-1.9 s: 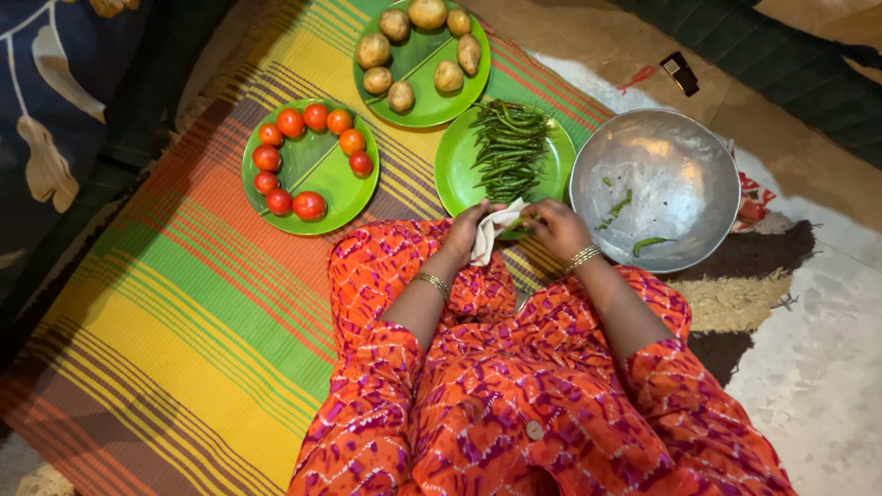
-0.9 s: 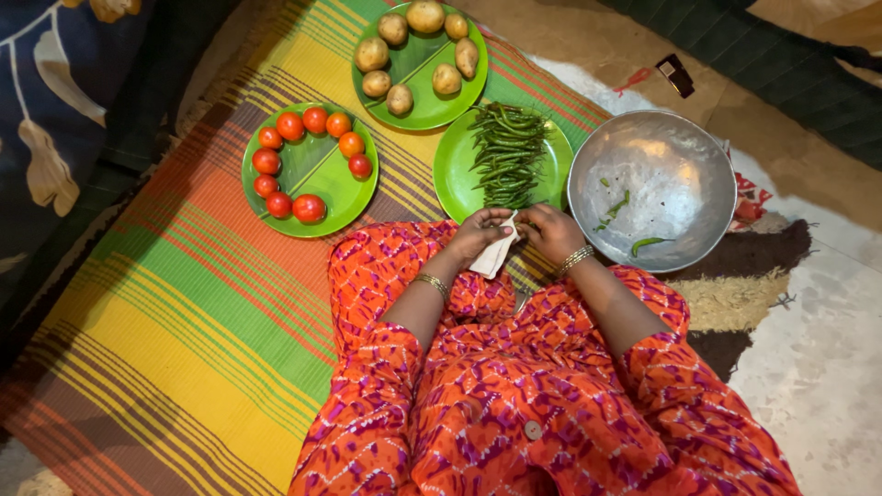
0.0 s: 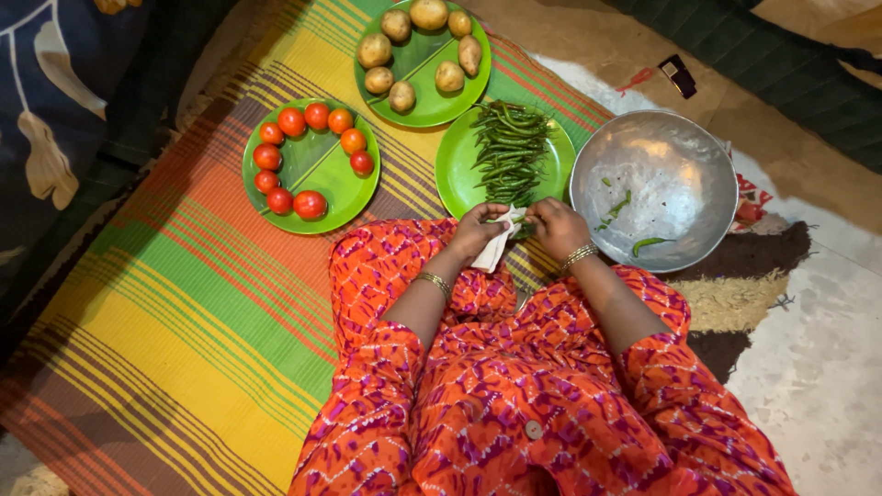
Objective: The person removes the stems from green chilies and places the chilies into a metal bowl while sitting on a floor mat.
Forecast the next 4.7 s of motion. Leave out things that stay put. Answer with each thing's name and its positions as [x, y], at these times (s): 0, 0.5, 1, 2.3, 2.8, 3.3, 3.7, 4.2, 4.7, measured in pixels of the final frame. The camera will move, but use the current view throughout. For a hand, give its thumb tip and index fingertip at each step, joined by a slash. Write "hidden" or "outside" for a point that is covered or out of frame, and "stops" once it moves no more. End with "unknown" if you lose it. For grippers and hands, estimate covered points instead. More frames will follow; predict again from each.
white cloth: [496, 242] [495, 241] [495, 238] [492, 231] [488, 229] stops
curved green chili: [646, 242] [646, 242] [646, 242] [646, 242] [646, 242] [646, 242] [646, 242] [638, 246] [628, 240]
left hand: [508, 225]/[509, 209] [505, 223]/[504, 209] [503, 220]/[502, 208] [502, 213]/[501, 202] [496, 207]/[495, 204] [477, 197]/[477, 195] [477, 198]/[476, 194] [477, 200]/[476, 195] [476, 200]/[484, 198]
right hand: [530, 218]/[532, 215] [523, 223]/[524, 213] [528, 221]/[529, 215] [521, 225]/[526, 219] [512, 230]/[517, 224] [531, 216]/[536, 212] [543, 208]/[542, 202] [643, 226]/[653, 216] [633, 244]/[649, 237]

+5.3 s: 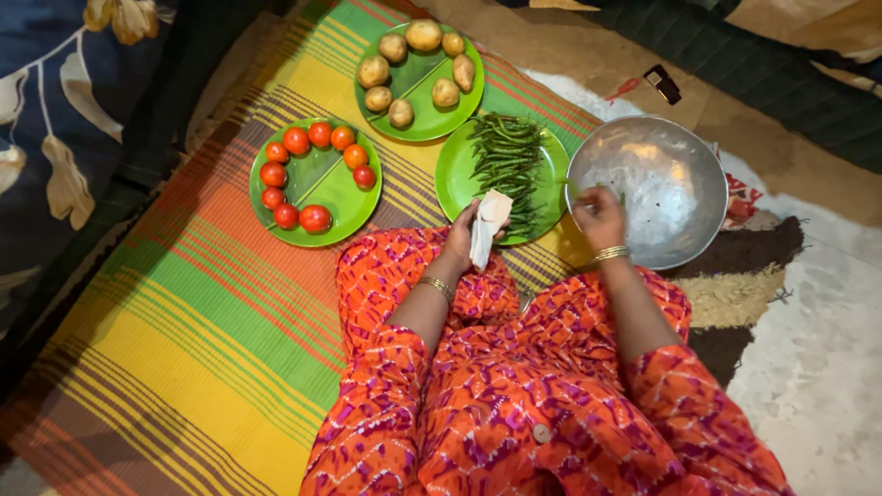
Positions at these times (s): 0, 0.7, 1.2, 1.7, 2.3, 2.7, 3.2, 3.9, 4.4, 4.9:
white cloth: [488, 225] [486, 230] [490, 237] [490, 246] [491, 239] [491, 238] [489, 250] [491, 245] stops
curved green chili: [571, 190] [500, 218] hidden hidden hidden [499, 232] [506, 223] [516, 216] stops
left hand: [476, 201]/[497, 200] [479, 197]/[502, 200] [497, 212]/[503, 212] [493, 211]/[499, 214] [490, 205]/[498, 212] [491, 204]/[497, 207] [500, 207]/[502, 220] [505, 209]/[506, 215] [492, 200]/[494, 208] [494, 201]/[495, 205]
right hand: [576, 205]/[582, 195] [508, 219]/[508, 214] [502, 237]/[499, 225] [498, 243]/[497, 232] [497, 241]/[503, 236] [504, 248]/[504, 248] [517, 220]/[517, 218] [534, 210]/[531, 213] [528, 213]/[525, 219] [525, 212]/[525, 211]

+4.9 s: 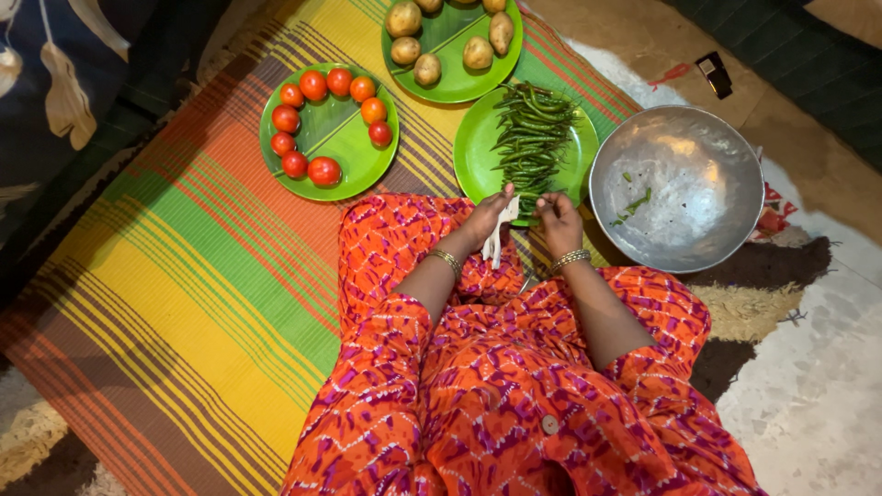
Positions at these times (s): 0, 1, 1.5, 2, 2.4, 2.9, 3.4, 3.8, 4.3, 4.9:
white cloth: [500, 229] [509, 226] [515, 222] [516, 221] [515, 215] [516, 216] [511, 223] [508, 225] [512, 222] [507, 216]
curved green chili: [526, 203] [533, 204] [536, 205] [550, 200] [558, 197] [541, 199] [533, 206] [538, 204] [545, 201] hidden
left hand: [511, 186]/[509, 190] [522, 203]/[528, 212] [527, 208]/[529, 213] [532, 212]/[532, 214] [526, 208]/[525, 208] [531, 227]/[532, 208] [523, 204]/[527, 206] [524, 205]/[527, 205] [526, 204]/[526, 205] [519, 196]/[522, 196]
right hand: [540, 201]/[540, 200] [531, 212]/[534, 208] [548, 200]/[549, 201] [570, 194]/[572, 195] [585, 188]/[586, 192] [559, 195]/[559, 195] [544, 207]/[546, 204] [527, 217]/[533, 213] [564, 195]/[569, 195] [520, 223]/[522, 217]

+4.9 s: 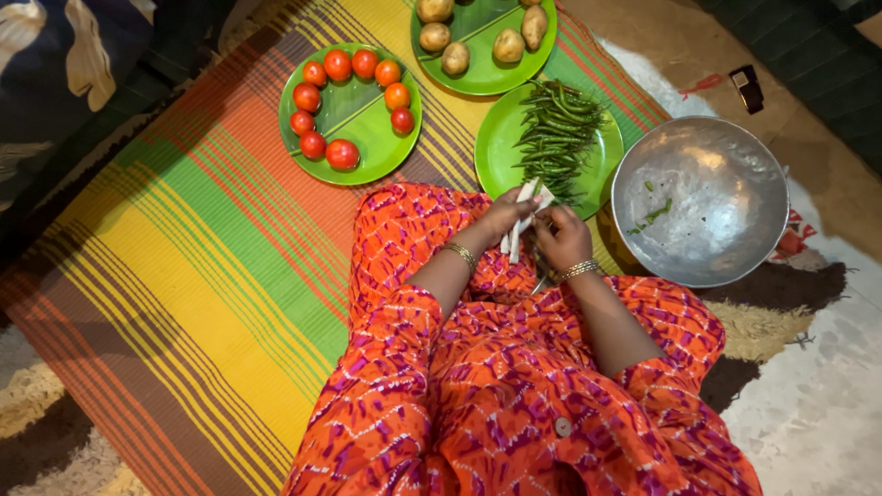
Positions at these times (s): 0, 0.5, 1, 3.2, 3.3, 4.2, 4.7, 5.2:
white cloth: [524, 215] [514, 210] [522, 215] hidden hidden [515, 181] [543, 188] [534, 194]
curved green chili: hidden hidden [537, 210] [567, 209] [568, 204] [581, 162] [548, 170] [563, 156]
left hand: [538, 196]/[540, 196] [521, 185]/[525, 185] [535, 187]/[539, 202] outside outside [503, 138]/[525, 144] [547, 142]/[566, 157] [562, 153]/[566, 169]
right hand: [538, 223]/[541, 217] [523, 243]/[523, 238] [551, 212]/[553, 210] [581, 197]/[584, 197] [579, 194]/[582, 193] [607, 153]/[607, 151] [572, 151]/[573, 152] [574, 151]/[577, 149]

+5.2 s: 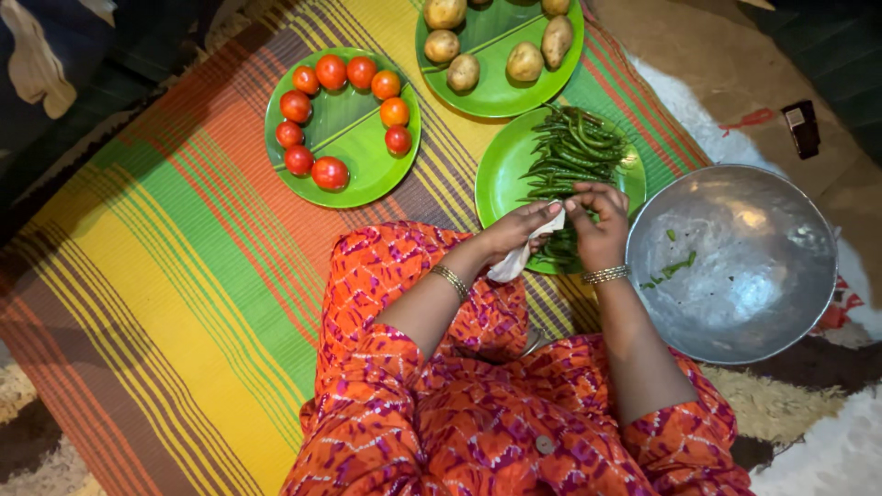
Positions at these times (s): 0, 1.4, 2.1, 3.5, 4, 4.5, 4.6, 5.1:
white cloth: [524, 247] [461, 165] [470, 164] [490, 149] [484, 144] [482, 158] [482, 158] [470, 169]
left hand: [558, 206]/[563, 221] [470, 165]/[457, 161] [479, 167]/[467, 160] [499, 151]/[490, 142] [492, 146]/[482, 128] [487, 160]/[472, 139] [487, 162]/[473, 141] [480, 175]/[446, 152]
right hand: [571, 205]/[575, 203] [586, 230]/[580, 223] [586, 231]/[582, 227] [595, 194]/[593, 193] [599, 198]/[598, 198] [605, 212]/[599, 206] [603, 220]/[597, 217] [564, 207]/[617, 202]

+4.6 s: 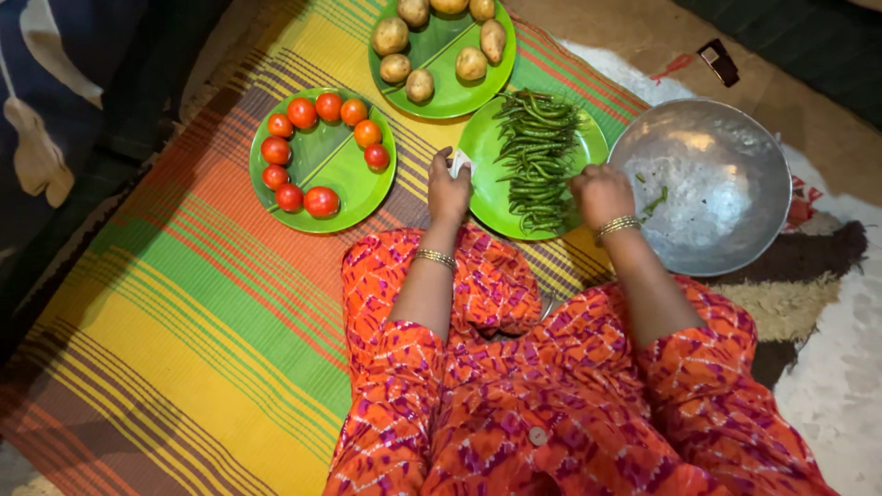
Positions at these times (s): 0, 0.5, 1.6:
white cloth: [459, 163] [450, 175] [476, 193]
left hand: [464, 165]/[447, 150] [461, 178]/[425, 165] [481, 203]/[443, 170]
right hand: [580, 193]/[574, 192] [542, 192]/[588, 177] [490, 212]/[506, 173]

